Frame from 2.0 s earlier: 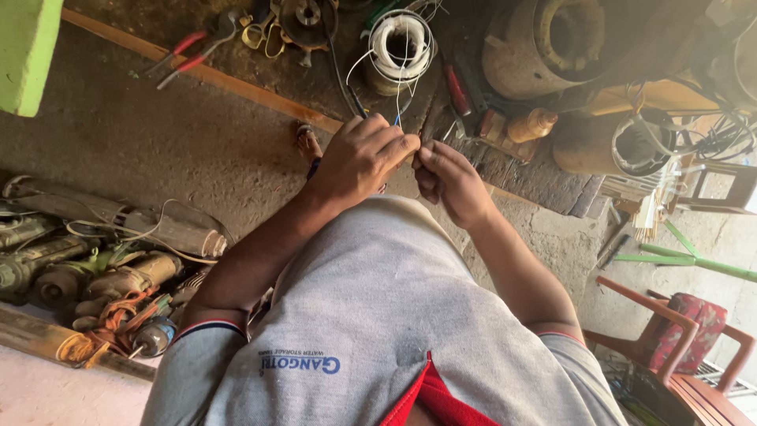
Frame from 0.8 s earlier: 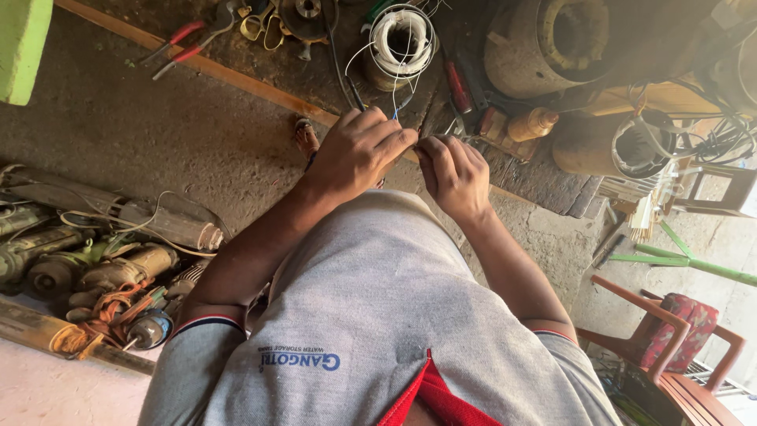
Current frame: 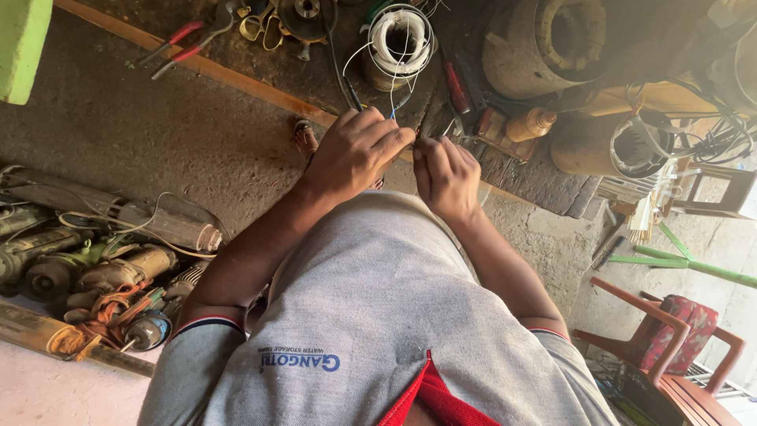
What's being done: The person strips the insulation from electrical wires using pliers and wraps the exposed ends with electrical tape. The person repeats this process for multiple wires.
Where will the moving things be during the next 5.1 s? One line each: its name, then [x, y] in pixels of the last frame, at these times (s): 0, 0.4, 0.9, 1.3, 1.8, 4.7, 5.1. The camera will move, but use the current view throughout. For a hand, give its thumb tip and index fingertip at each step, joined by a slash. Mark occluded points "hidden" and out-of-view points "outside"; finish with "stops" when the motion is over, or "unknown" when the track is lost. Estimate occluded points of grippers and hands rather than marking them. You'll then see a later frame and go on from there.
white motor lead wire: [393, 101] [397, 118] [396, 110] [390, 113] [384, 100] [412, 111] [402, 114]
black cable with coloured cores: [354, 97] [353, 103] [350, 107] [350, 109] [364, 94] [370, 78] [370, 78]
left hand: [405, 148]/[411, 132] [406, 148]/[394, 129] [398, 152]/[393, 146] [399, 150]/[395, 148] [403, 152]/[398, 147] outside [376, 16]/[391, 16]
right hand: [420, 149]/[421, 146] [427, 154]/[423, 159] [410, 159]/[404, 161] [406, 168]/[413, 152] [421, 158]/[434, 138] [455, 149]/[468, 136] [415, 81]/[426, 33]

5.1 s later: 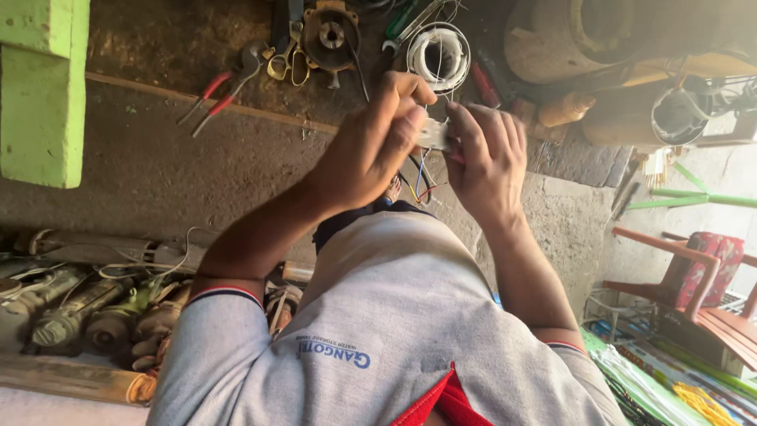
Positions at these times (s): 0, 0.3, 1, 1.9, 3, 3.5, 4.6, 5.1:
red-handled combination pliers: [440, 136] [494, 184] [488, 202] [468, 202] [463, 211] [462, 222] [474, 222] [478, 211]
white motor lead wire: [426, 151] [419, 154] [413, 154] [391, 141] [415, 141] [417, 144] [421, 132] [416, 132]
black cable with coloured cores: [416, 168] [394, 163] [400, 178] [379, 166] [387, 170] stops
left hand: [416, 111]/[427, 100] [421, 206]/[413, 194] [441, 207]/[430, 200] [404, 179]/[406, 185] [434, 187]/[424, 186] [436, 188]/[424, 185] [439, 178]/[432, 180] [436, 179]/[431, 180]
right hand: [445, 136]/[456, 98] [491, 202]/[503, 192] [484, 225]/[491, 222] [472, 222]/[477, 204] [471, 224]/[481, 214] [471, 253]/[467, 213] [478, 246]/[479, 225] [478, 228]/[494, 218]

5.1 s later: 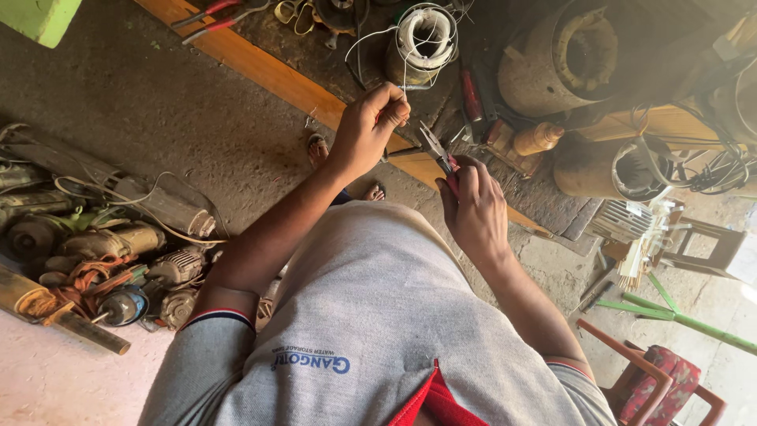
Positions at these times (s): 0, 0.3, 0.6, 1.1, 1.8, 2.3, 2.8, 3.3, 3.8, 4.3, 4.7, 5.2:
red-handled combination pliers: [442, 160] [436, 153] [430, 168] [430, 156] [436, 154] [437, 167] [434, 157] [460, 159] [444, 145] stops
white motor lead wire: [405, 75] [408, 74] [412, 79] [419, 84] [415, 78] [415, 76] [418, 75] [411, 73] [419, 82] [421, 84] [422, 85] [415, 85]
black cable with coloured cores: [361, 79] [360, 80] [361, 81] [361, 85] [360, 76] [358, 75] [360, 75] [365, 83] [378, 77] [381, 81] stops
left hand: [408, 106]/[403, 109] [413, 106]/[404, 108] [416, 108]/[407, 108] [420, 117]/[410, 114] [420, 101]/[410, 102] [417, 102]/[410, 100] [423, 105]/[413, 104] [422, 105]/[412, 113] [432, 118]/[429, 111] [433, 123]/[425, 117] stops
right hand: [438, 178]/[457, 171] [438, 176]/[457, 164] [417, 201]/[423, 177] [437, 181]/[449, 153] [434, 168]/[449, 159] [438, 193]/[436, 183] [431, 174]/[445, 167] [454, 182]/[456, 172] [434, 177]/[434, 162] [428, 164]/[440, 161] [422, 159]/[422, 159] [426, 159]/[433, 147]

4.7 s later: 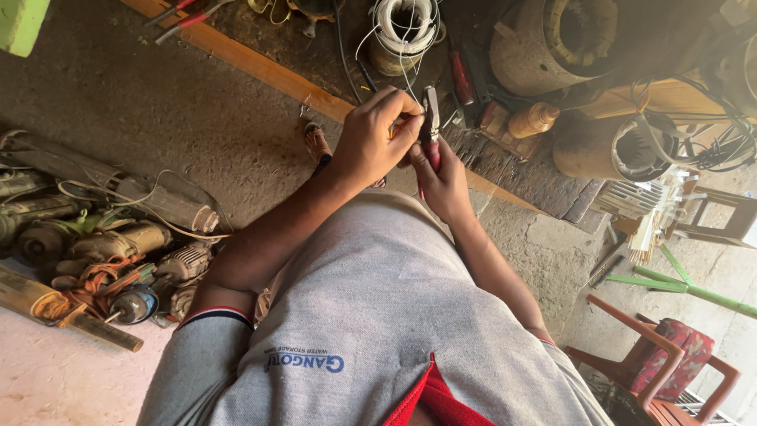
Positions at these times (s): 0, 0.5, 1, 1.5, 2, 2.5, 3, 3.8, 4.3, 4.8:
red-handled combination pliers: [431, 136] [434, 135] [434, 142] [437, 136] [441, 128] [436, 138] [430, 128] [426, 147] [464, 118] [486, 73]
white motor lead wire: [406, 75] [399, 75] [396, 71] [389, 63] [390, 63] [393, 67] [389, 65] [400, 82] [386, 73] [391, 85]
black cable with coloured cores: [365, 76] [362, 79] [358, 77] [353, 75] [349, 73] [348, 76] [348, 73] [349, 74] [361, 78] [350, 85]
left hand: [422, 116]/[413, 113] [420, 115]/[413, 111] [416, 109]/[409, 105] [412, 104]/[405, 101] [412, 106]/[402, 104] [412, 108]/[404, 104] [410, 103]/[402, 101] [400, 119]/[394, 114] [391, 123]/[392, 109] [393, 135]/[391, 123]
right hand: [413, 150]/[413, 150] [416, 150]/[423, 138] [420, 156]/[436, 135] [436, 148]/[448, 134] [448, 139]/[456, 115] [428, 156]/[437, 132] [437, 143]/[446, 124] [428, 166]/[434, 142] [462, 129]/[474, 95] [427, 119]/[414, 93]

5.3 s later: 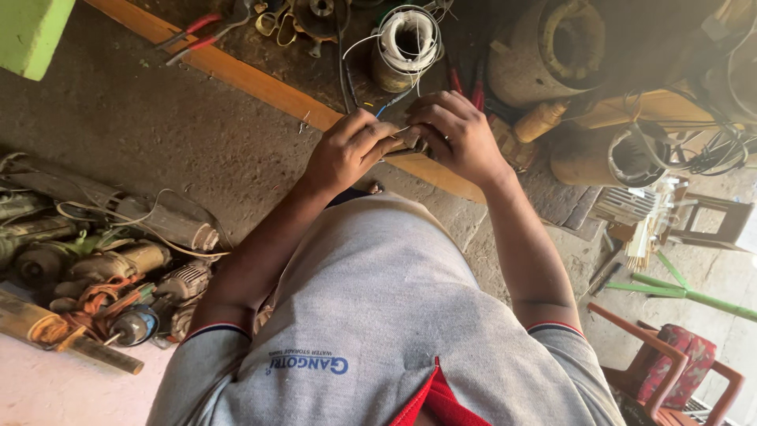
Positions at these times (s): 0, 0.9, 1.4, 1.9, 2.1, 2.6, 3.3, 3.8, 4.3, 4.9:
black electrical tape roll: hidden hidden hidden [427, 130] [419, 154] [404, 175] [404, 156] [407, 160] [404, 121] [396, 113]
white motor lead wire: [418, 86] [433, 87] [430, 103] [424, 95] [432, 103] [437, 115] [429, 112] [429, 110] [434, 106] [426, 104]
black cable with coloured cores: [349, 95] [344, 94] [350, 95] [347, 84] [352, 91] [361, 105] [351, 107] [352, 103] [347, 99] [348, 89]
left hand: [395, 144]/[392, 129] [384, 143]/[378, 136] [385, 140]/[382, 135] [381, 133]/[385, 130] [389, 144]/[397, 135] [399, 162]/[394, 153] [393, 149]/[396, 130] [396, 152]/[399, 140] [394, 137]/[383, 137] [389, 124]/[383, 133]
right hand: [414, 131]/[415, 122] [411, 135]/[415, 127] [446, 68]/[447, 47] [441, 150]/[435, 129] [427, 170]/[420, 165] [405, 188]/[408, 176] [404, 170]/[410, 166] [421, 190]/[412, 174] [408, 146]/[427, 120] [416, 143]/[426, 138]

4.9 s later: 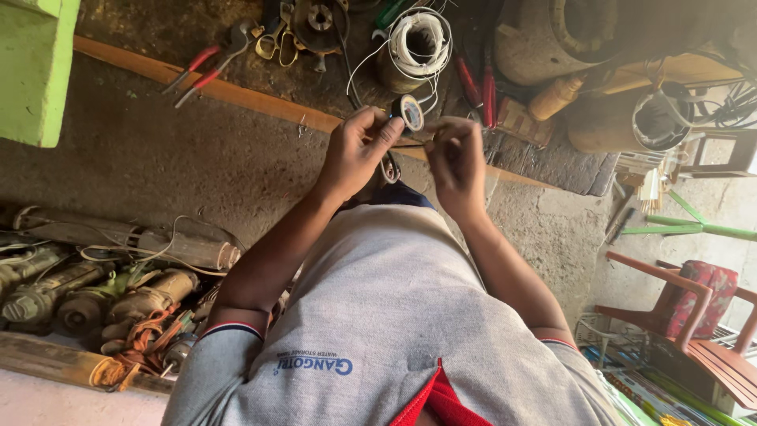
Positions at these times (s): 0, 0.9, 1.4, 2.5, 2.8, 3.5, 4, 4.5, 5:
black electrical tape roll: [407, 114] [414, 113] [408, 103] [419, 147] [428, 127] [449, 80] [449, 80] hidden hidden
white motor lead wire: [435, 99] [439, 98] [433, 99] [430, 101] [378, 78] [404, 79] [432, 70] [432, 58] [410, 42]
black cable with coloured cores: [356, 97] [355, 97] [354, 94] [359, 102] [339, 89] [356, 92] [351, 89] [337, 68] [346, 90]
left hand: [401, 125]/[396, 134] [403, 130]/[394, 131] [406, 129]/[398, 131] [411, 126]/[405, 127] [393, 103]/[387, 108] [399, 120]/[392, 112] [400, 117]/[391, 111] [380, 108]/[377, 93] [273, 8]/outside
right hand: [430, 140]/[440, 134] [422, 140]/[429, 129] [439, 128]/[443, 105] [428, 145]/[413, 148] [465, 169]/[454, 177] [428, 146]/[412, 118] [417, 128]/[415, 114] [410, 111]/[411, 103] [398, 103]/[403, 79]

